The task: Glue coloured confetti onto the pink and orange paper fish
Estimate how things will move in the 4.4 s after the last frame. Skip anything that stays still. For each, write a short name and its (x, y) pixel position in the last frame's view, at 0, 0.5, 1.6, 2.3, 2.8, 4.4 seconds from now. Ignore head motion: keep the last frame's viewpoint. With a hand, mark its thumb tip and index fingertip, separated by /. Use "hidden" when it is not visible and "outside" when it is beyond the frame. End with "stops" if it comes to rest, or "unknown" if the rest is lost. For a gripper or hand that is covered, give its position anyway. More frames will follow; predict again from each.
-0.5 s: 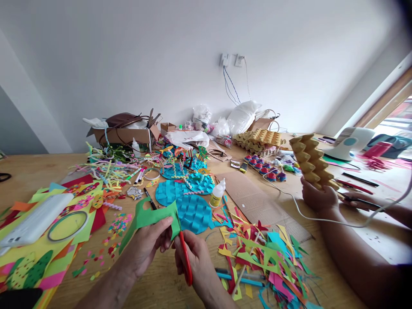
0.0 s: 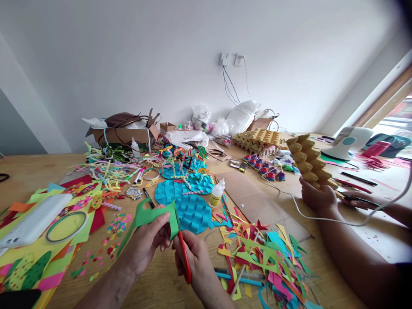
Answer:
green paper sheet: (150, 217) (148, 217) (151, 220) (153, 222) (141, 218) (133, 215)
left hand: (171, 215)/(170, 222) (170, 215)/(166, 222) (173, 218)/(169, 223) (175, 220)/(169, 226) (167, 213)/(161, 218) (171, 218)/(164, 228)
right hand: (177, 234)/(174, 251) (174, 235)/(169, 251) (177, 231)/(172, 248) (177, 231)/(175, 246) (177, 231)/(172, 245) (173, 243)/(175, 240)

